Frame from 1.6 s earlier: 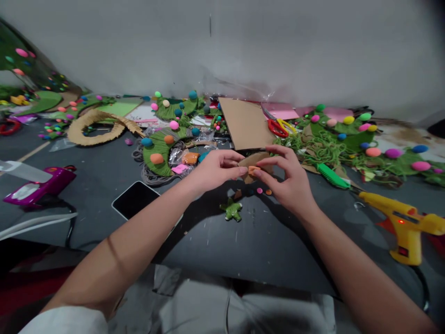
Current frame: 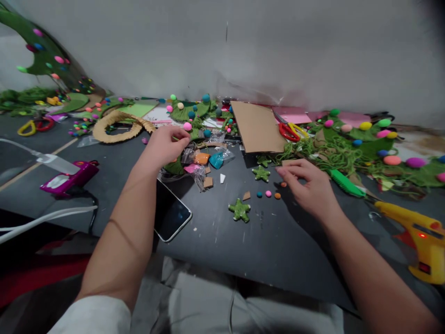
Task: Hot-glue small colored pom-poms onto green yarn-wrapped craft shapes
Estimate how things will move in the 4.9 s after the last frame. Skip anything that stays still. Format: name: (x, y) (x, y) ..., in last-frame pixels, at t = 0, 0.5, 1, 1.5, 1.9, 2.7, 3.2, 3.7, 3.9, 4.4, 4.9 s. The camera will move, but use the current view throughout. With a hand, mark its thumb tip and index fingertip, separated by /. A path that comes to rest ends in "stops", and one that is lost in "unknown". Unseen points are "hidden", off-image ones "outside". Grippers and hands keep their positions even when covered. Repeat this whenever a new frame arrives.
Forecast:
small cardboard piece with orange clay: (290, 166) (299, 168) stops
clear bag of pink clay: (193, 169) (193, 169) (193, 169) (196, 168) (207, 159) (250, 187) (255, 173) (254, 175) (256, 179) (258, 173) (265, 177)
left hand: (190, 141)/(190, 141) (187, 162)/(199, 150) (190, 163)/(203, 150) (194, 173)/(204, 167) (216, 155)/(214, 154) (261, 180)/(259, 184) (256, 174)/(254, 168) (249, 182)/(252, 166) (251, 186)/(254, 171) (256, 172)/(252, 167) (264, 188)/(260, 180)
right hand: (281, 171)/(277, 174) (287, 172)/(278, 163) (291, 170)/(288, 157) (293, 165)/(290, 157) (289, 166)/(287, 160) (264, 183)/(259, 180) (270, 181)/(270, 183) (270, 181)/(265, 179) (266, 184)/(263, 181) (273, 177)/(270, 177) (261, 187)/(280, 181)

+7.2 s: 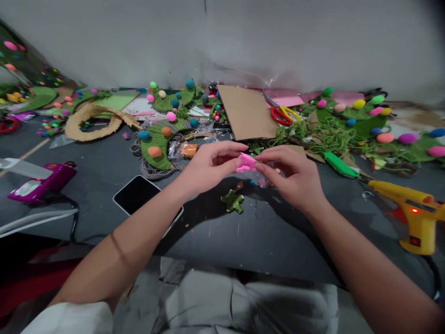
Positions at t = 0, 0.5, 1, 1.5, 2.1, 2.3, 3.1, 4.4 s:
clear bag of pink clay: (248, 166) (246, 162) (251, 160) (250, 152) (255, 156) (254, 158) (256, 155) (251, 162)
left hand: (248, 161)/(249, 151) (253, 168)/(248, 154) (250, 164)/(248, 154) (251, 164)/(250, 149) (253, 172)/(257, 151) (253, 166)/(258, 151) (246, 157)/(242, 162) (247, 161)/(247, 163)
right hand: (258, 166)/(255, 162) (254, 169)/(245, 165) (269, 152)/(275, 152) (259, 160)/(263, 165) (257, 164)/(253, 152) (258, 164)/(250, 163) (259, 159)/(260, 164) (256, 164)/(259, 171)

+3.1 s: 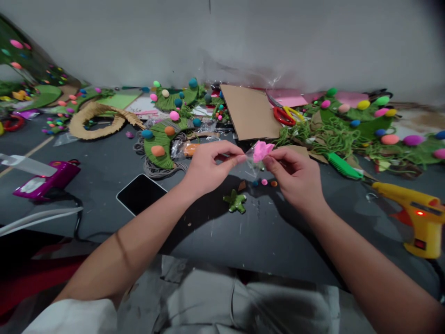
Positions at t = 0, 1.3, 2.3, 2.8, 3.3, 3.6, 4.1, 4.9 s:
clear bag of pink clay: (259, 155) (255, 162) (252, 158) (254, 168) (254, 160) (238, 140) (250, 148) (254, 154)
left hand: (250, 157)/(245, 162) (250, 161)/(250, 163) (249, 159)/(248, 162) (253, 166)/(249, 169) (249, 158)/(243, 161) (232, 140)/(226, 144) (248, 152)/(241, 153) (253, 158)/(250, 154)
right hand: (263, 159)/(264, 164) (260, 164)/(262, 171) (261, 162)/(264, 170) (261, 164)/(263, 172) (264, 160)/(266, 167) (297, 142)/(293, 124) (253, 180)/(263, 147) (273, 161)/(280, 161)

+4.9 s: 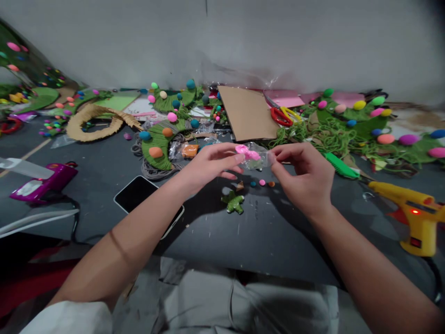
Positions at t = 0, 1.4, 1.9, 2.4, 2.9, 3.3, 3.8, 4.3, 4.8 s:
clear bag of pink clay: (251, 155) (250, 166) (250, 175) (249, 177) (253, 162) (249, 169) (249, 162) stops
left hand: (250, 158)/(247, 155) (252, 164)/(250, 160) (248, 178)/(247, 165) (246, 176)/(244, 176) (247, 163)/(245, 165) (247, 175)/(248, 159) (245, 166)/(243, 152) (249, 174)/(245, 155) (244, 169)/(240, 161)
right hand: (270, 161)/(277, 161) (250, 177)/(251, 170) (248, 182)/(248, 177) (246, 183)/(252, 183) (260, 169)/(257, 169) (250, 177)/(248, 171) (250, 171)/(252, 167) (247, 176)/(246, 168) (258, 168)/(260, 169)

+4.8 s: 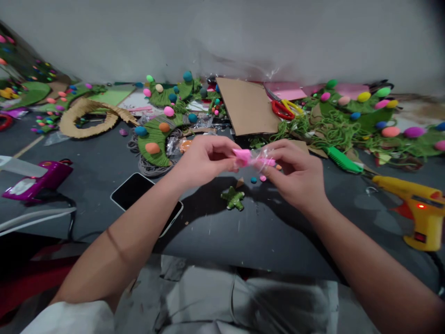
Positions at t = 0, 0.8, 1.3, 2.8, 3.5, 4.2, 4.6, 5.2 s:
clear bag of pink clay: (249, 159) (206, 168) stops
clear bag of teal clay: hidden (209, 146) (206, 141) (243, 156) (243, 157) (245, 159) (241, 168) (241, 170)
small lump of pink clay, blended with teal: (270, 162) (273, 159) (279, 163) (278, 156) (278, 158) (279, 163) (269, 168) (264, 170)
left hand: (245, 164)/(241, 155) (201, 142)/(202, 142) (212, 148)/(206, 140) (244, 168)/(244, 154) (242, 168)/(243, 155) (245, 160)/(245, 147) (247, 169)/(246, 159) (249, 172)/(243, 164)
right hand: (259, 163)/(262, 164) (261, 158)/(256, 165) (275, 144)/(269, 168) (268, 162)/(266, 158) (266, 162)/(261, 159) (258, 166)/(257, 159) (249, 176)/(246, 162) (246, 177)/(249, 174)

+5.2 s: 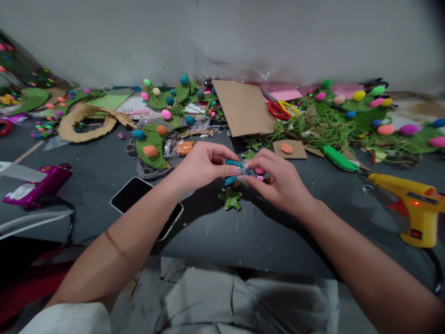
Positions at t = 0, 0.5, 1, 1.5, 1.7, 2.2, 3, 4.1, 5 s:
clear bag of teal clay: (236, 172) (234, 167) (198, 144) stops
small lump of pink clay, blended with teal: (259, 171) (260, 170) (261, 166) (248, 165) (246, 168) (243, 165) (243, 163) (251, 158) (244, 162)
small pinch of teal clay: hidden hidden (258, 158) (254, 163) (253, 167) (247, 164) hidden hidden hidden
left hand: (245, 172)/(239, 166) (239, 165)/(232, 159) (205, 136)/(205, 138) (251, 181)/(257, 157) (253, 175)/(256, 160) (249, 168)/(239, 162) (252, 170)/(242, 160) (250, 170)/(245, 144) (252, 170)/(245, 154)
right hand: (242, 178)/(245, 175) (246, 171)/(248, 175) (258, 158)/(253, 155) (244, 171)/(247, 163) (243, 176)/(251, 167) (243, 168)/(245, 173) (246, 165)/(242, 162) (250, 163)/(252, 144) (246, 164)/(243, 162)

